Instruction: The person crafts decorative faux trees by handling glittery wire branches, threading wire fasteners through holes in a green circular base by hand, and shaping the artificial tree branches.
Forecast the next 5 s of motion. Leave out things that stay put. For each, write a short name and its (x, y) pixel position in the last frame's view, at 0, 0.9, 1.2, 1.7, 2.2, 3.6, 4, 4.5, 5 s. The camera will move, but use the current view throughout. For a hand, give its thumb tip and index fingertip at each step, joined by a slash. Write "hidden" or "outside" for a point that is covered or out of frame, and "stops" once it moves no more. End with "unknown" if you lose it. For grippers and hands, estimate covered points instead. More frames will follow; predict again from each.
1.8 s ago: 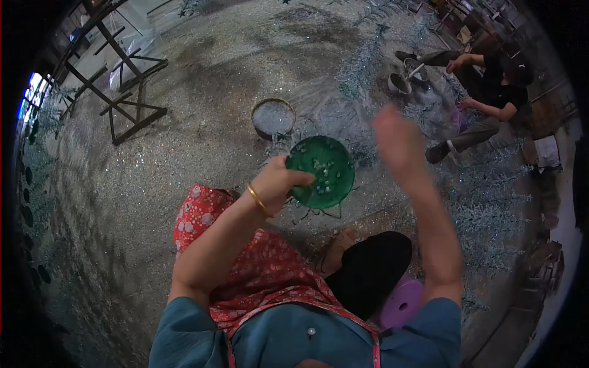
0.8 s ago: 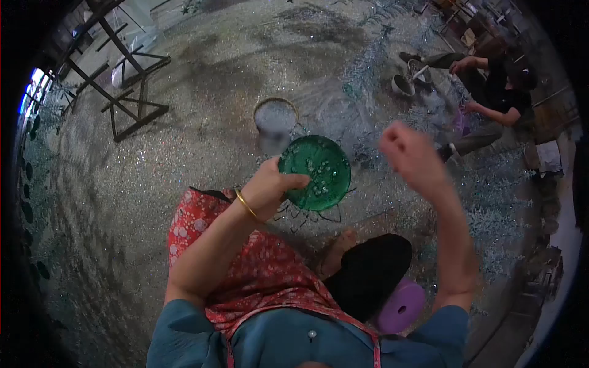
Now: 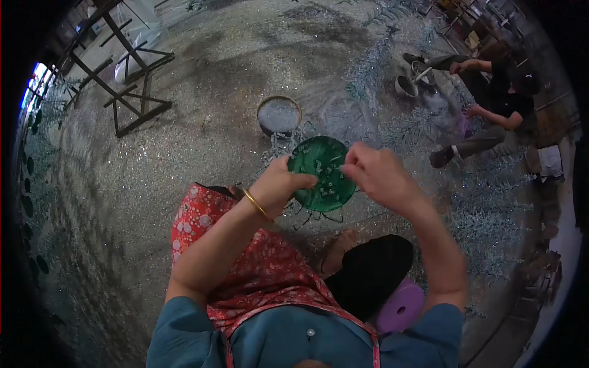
faux tree with round green base: (322, 174) (325, 178) (324, 176) (324, 177) (324, 174) (326, 178) (331, 182) (335, 164) (328, 159)
small bent wire hook: (335, 163) (327, 163) (331, 171) (358, 147) (353, 151) (357, 137) (351, 141) (368, 128) (363, 131)
left hand: (314, 182)/(319, 168) (320, 187)/(323, 173) (319, 183)/(323, 168) (319, 188)/(322, 170) (318, 179)/(320, 162) (319, 182)/(322, 166) (308, 142)/(329, 161) (301, 141)/(326, 148) (319, 175)/(321, 152)
right hand: (350, 165)/(358, 162) (337, 164)/(347, 162) (342, 173)/(351, 170) (367, 149)/(376, 149) (356, 161)/(364, 161) (350, 157)/(364, 146) (344, 155)/(355, 152) (364, 137)/(370, 142) (361, 140)/(372, 138)

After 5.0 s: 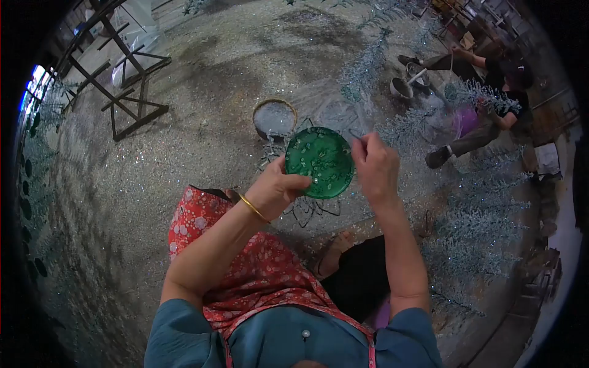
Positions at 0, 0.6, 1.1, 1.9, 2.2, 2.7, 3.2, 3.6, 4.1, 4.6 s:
faux tree with round green base: (319, 163) (322, 179) (322, 187) (321, 196) (320, 193) (317, 182) (316, 190) (319, 191) (315, 187) (312, 183)
small bent wire hook: (355, 134) (379, 125) (343, 166) (345, 177) (343, 167) (343, 151) (329, 161) (336, 159) (338, 131) (361, 112)
left hand: (310, 179)/(313, 156) (314, 188)/(321, 166) (318, 185)/(321, 172) (314, 193)/(319, 186) (315, 194)/(321, 184) (312, 182)/(317, 171) (310, 188)/(315, 177) (314, 188)/(320, 177) (309, 183)/(314, 177) (307, 181)/(312, 172)
right hand: (353, 143)/(364, 141) (370, 129)/(378, 134) (356, 169)/(364, 163) (356, 178)/(365, 174) (352, 171)/(364, 167) (354, 152)/(357, 154) (338, 161)/(346, 160) (346, 156)/(351, 156) (337, 155)/(345, 144) (351, 127)/(362, 127)

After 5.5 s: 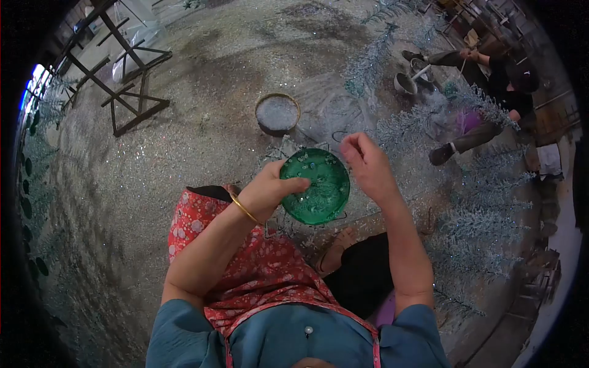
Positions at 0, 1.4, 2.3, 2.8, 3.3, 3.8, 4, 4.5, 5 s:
faux tree with round green base: (314, 187) (318, 204) (315, 202) (317, 201) (317, 195) (318, 195) (315, 196) (318, 189) (318, 187)
small bent wire hook: (341, 137) (318, 174) (385, 128) (370, 129) (318, 181) (328, 168) (330, 166) (332, 161) (335, 159)
left hand: (309, 184)/(314, 174) (314, 199)/(318, 192) (312, 198)/(317, 194) (314, 195)/(319, 190) (316, 198)/(321, 184) (316, 198)/(321, 181) (312, 197)/(320, 183) (284, 144)/(322, 166) (285, 146)/(318, 161)
right hand: (346, 146)/(348, 148) (330, 174)/(344, 170) (391, 133)/(397, 137) (376, 138)/(379, 140) (328, 179)/(339, 178) (341, 172)/(348, 173) (363, 149)/(371, 149) (342, 170)/(346, 167) (344, 167)/(353, 168)

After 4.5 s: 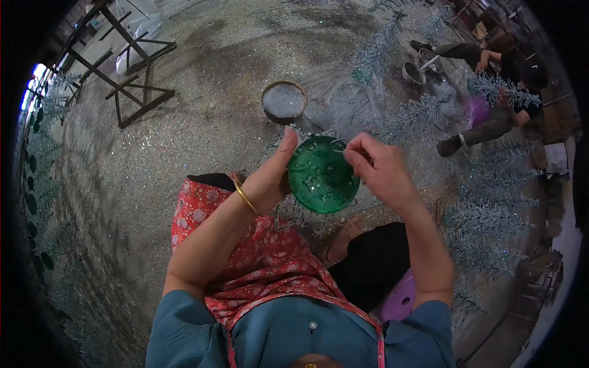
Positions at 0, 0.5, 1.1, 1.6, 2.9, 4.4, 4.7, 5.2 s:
small bent wire hook: (339, 146) (341, 144) (311, 175) (311, 181) (333, 146) (309, 171) (328, 142) (336, 165)
left hand: (289, 128)/(328, 152) (290, 130)/(324, 147) (292, 130)/(322, 144) (286, 128)/(319, 141) (325, 190)/(333, 175) (283, 132)/(333, 165) (285, 128)/(335, 158) (310, 150)/(324, 154)
right hand: (349, 156)/(353, 153) (351, 153)/(360, 155) (324, 176)/(334, 176) (321, 178)/(333, 175) (340, 155)/(349, 154) (322, 174)/(335, 169) (335, 151)/(347, 152) (348, 169)/(359, 168)

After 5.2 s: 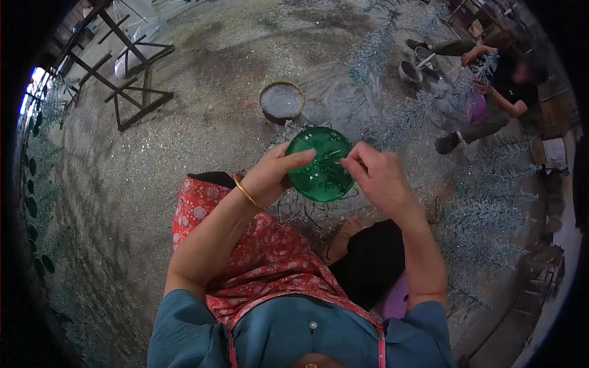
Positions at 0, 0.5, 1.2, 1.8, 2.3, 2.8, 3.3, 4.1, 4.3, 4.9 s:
small bent wire hook: (335, 158) (316, 177) (322, 151) (320, 155) (319, 158) (320, 156) (345, 131) (370, 117) (375, 114) (356, 132)
left hand: (309, 143)/(322, 148) (298, 128)/(323, 140) (288, 125)/(322, 140) (314, 170)/(322, 147) (314, 173)/(325, 151) (314, 171)/(322, 147) (312, 166)/(318, 145) (304, 153)/(312, 142) stops
right hand: (346, 161)/(357, 161) (329, 176)/(342, 172) (326, 161)/(336, 155) (366, 130)/(374, 137) (331, 158)/(343, 160) (331, 156)/(341, 160) (352, 135)/(356, 140) (355, 151)/(365, 147) (362, 131)/(377, 128) (353, 143)/(359, 145)

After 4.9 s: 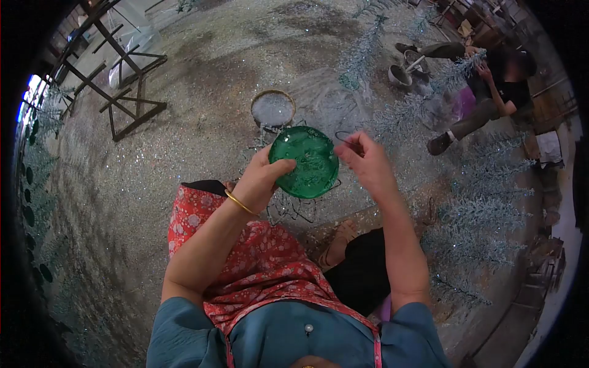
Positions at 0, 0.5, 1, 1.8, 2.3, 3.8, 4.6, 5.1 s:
faux tree with round green base: (304, 162) (304, 164) (313, 174) (317, 183) (318, 183) (320, 193) (321, 201) (321, 201)
small bent wire hook: (343, 136) (337, 148) (333, 126) (329, 152) (328, 153) (366, 116) (320, 156) (303, 171)
left hand: (294, 161)/(299, 150) (295, 164)/(303, 151) (302, 170)/(310, 163) (312, 180)/(316, 170) (312, 179)/(316, 171) (317, 189)/(321, 177) (317, 190)/(322, 187) (314, 185)/(320, 181)
right hand: (340, 147)/(346, 148) (330, 153)/(342, 149) (330, 135)/(337, 136) (334, 158)/(343, 153) (328, 158)/(342, 154) (358, 123)/(369, 122) (321, 161)/(331, 157) (320, 160)/(326, 160)

